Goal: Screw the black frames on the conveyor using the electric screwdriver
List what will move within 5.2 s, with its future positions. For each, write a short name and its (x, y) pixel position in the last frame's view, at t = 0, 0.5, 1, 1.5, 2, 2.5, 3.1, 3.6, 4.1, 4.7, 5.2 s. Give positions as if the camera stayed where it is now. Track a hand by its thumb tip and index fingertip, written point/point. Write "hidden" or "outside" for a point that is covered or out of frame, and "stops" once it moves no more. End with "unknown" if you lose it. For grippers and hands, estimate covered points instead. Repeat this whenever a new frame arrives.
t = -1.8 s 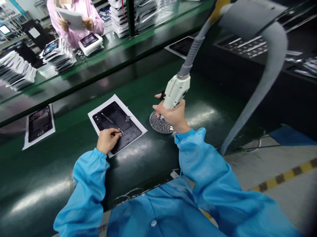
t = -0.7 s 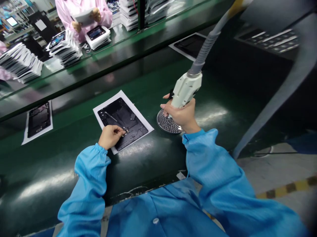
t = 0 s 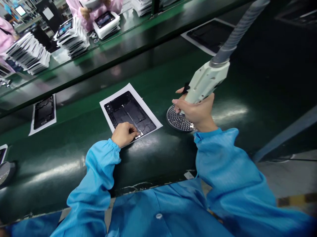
white electric screwdriver: (205, 83) (203, 86) (158, 110) (152, 118) (232, 82) (214, 84) (208, 87) (162, 104) (148, 115) (179, 98) (168, 102)
left hand: (137, 134)/(136, 134) (142, 133)/(138, 133) (140, 132)/(136, 133) (137, 130)/(136, 132) (141, 133)/(134, 132) (140, 133)/(132, 132) (139, 134)/(130, 132) (137, 136)/(133, 134) (135, 134)/(134, 134) (133, 131)/(129, 131) (119, 131)/(113, 137)
right hand: (171, 99)/(178, 97) (157, 107)/(163, 100) (133, 125)/(137, 118) (130, 129)/(135, 128) (180, 99)/(190, 95) (175, 100)/(182, 96) (173, 101)/(180, 97) (134, 123)/(138, 117) (127, 130)/(130, 126) (145, 115)/(148, 105) (144, 115)/(148, 117)

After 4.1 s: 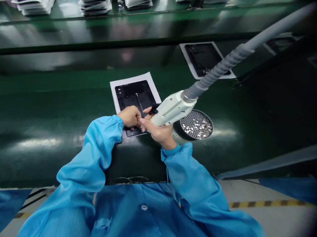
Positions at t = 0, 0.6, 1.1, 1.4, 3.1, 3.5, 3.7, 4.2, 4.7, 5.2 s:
white electric screwdriver: (172, 109) (217, 100) (199, 102) (191, 108) (151, 103) (157, 98) (161, 97) (211, 94) (275, 91) (252, 93)
black frame on white sheet: (136, 104) (136, 104) (135, 107) (130, 105) (83, 63) stops
black frame on white sheet: (206, 59) (206, 59) (206, 59) (206, 59) (206, 59) (201, 43) (198, 42) (157, 92) (157, 106) (155, 105)
left hand: (140, 126)/(139, 126) (139, 122)/(136, 122) (124, 119)/(114, 123) (117, 109)/(110, 114) (141, 76)/(137, 76) (174, 68)/(174, 70) (166, 68)/(166, 71) (140, 118)/(142, 118) (149, 134)/(148, 134) (148, 131)/(154, 133)
right hand: (140, 119)/(145, 116) (166, 109)/(175, 99) (166, 109)/(169, 112) (166, 112)/(170, 118) (155, 120)/(149, 104) (158, 115)/(155, 102) (160, 115)/(158, 98) unknown

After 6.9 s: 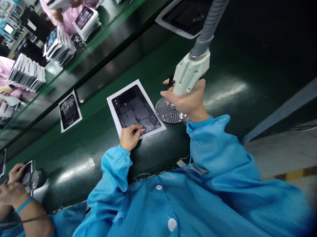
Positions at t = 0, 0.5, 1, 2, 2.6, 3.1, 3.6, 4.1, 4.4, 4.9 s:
white electric screwdriver: (191, 74) (191, 74) (187, 77) (148, 108) (202, 66) (196, 67) (193, 68) (142, 104) (142, 108) (162, 91)
left hand: (143, 129)/(143, 131) (144, 130)/(143, 130) (139, 132)/(143, 130) (141, 130)/(145, 127) (140, 128)/(143, 127) (140, 128)/(139, 125) (140, 128)/(138, 125) (144, 130)/(138, 122) (143, 130)/(139, 122) (137, 125)/(138, 124)
right hand: (158, 92)/(165, 88) (158, 91)/(167, 92) (150, 99)/(154, 94) (129, 121)/(132, 115) (161, 88)/(167, 83) (163, 85)/(169, 79) (162, 85)/(167, 80) (125, 118)/(127, 112) (124, 122)/(126, 116) (135, 109)/(136, 103)

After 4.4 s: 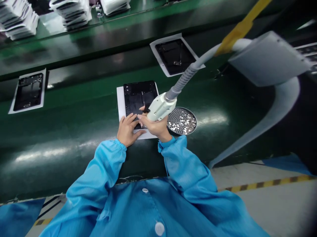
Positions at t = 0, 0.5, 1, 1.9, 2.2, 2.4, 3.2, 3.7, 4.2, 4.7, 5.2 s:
white electric screwdriver: (161, 108) (194, 98) (170, 97) (160, 93) (189, 93) (216, 93) (296, 53) (290, 43) (234, 67) (168, 94) (166, 99)
black frame on white sheet: (141, 103) (141, 103) (141, 102) (130, 105) (160, 52) outside outside outside (137, 62) (125, 109) (124, 108)
left hand: (144, 131)/(141, 121) (142, 124)/(142, 123) (143, 128)/(141, 128) (131, 102)/(121, 107) (167, 55)/(154, 56) outside outside outside (133, 68)/(125, 73) (118, 122)/(116, 119) (135, 130)/(137, 124)
right hand: (136, 116)/(140, 110) (156, 106)/(159, 100) (148, 106)/(150, 101) (150, 117)/(157, 113) unknown

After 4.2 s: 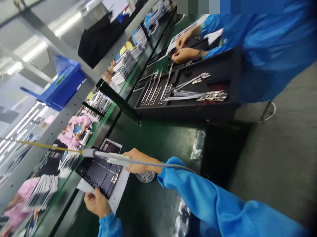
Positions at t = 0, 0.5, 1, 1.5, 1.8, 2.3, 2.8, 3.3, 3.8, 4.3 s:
white electric screwdriver: (118, 159) (119, 178) (121, 180) (121, 181) (121, 183) (121, 184) (121, 186) (122, 186) (119, 193) (123, 170)
black frame on white sheet: (100, 174) (117, 200) (116, 201) (116, 202) (116, 202) (116, 202) (116, 202) (116, 202) (116, 202) (120, 204)
left hand: (95, 186)/(94, 192) (120, 218)/(119, 215) (139, 211)/(138, 202) (141, 208)/(140, 203) (142, 207)/(135, 195) (140, 206)/(135, 196) (140, 206)/(135, 195) (141, 206)/(135, 196) (140, 206)/(133, 193) (140, 221)/(142, 216)
right hand: (129, 168)/(124, 167) (120, 194)/(123, 192) (116, 196)/(116, 191) (118, 197)/(117, 193) (118, 198)/(117, 194) (119, 200)/(118, 196) (119, 201)/(119, 198) (119, 203)/(119, 197) (114, 209)/(116, 203) (121, 184)/(119, 180)

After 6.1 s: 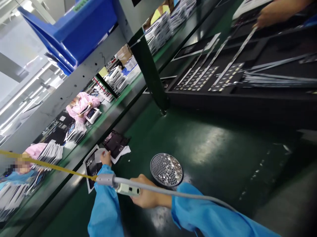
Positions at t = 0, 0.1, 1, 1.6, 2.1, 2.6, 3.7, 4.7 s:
white electric screwdriver: (128, 189) (128, 188) (127, 191) (128, 191) (128, 193) (131, 184) (138, 171) (157, 154)
black frame on white sheet: hidden (115, 143) (106, 129) (110, 142) (110, 146) (109, 152) stops
black frame on white sheet: (93, 166) (93, 166) (93, 166) (93, 166) (93, 166) hidden (70, 225) (131, 199)
right hand: (133, 195)/(132, 194) (133, 195)/(132, 194) (135, 198)/(130, 196) (134, 196)/(131, 196) (134, 197)/(131, 197) (132, 194)/(126, 186) (130, 193)/(131, 179) (145, 170)/(145, 162)

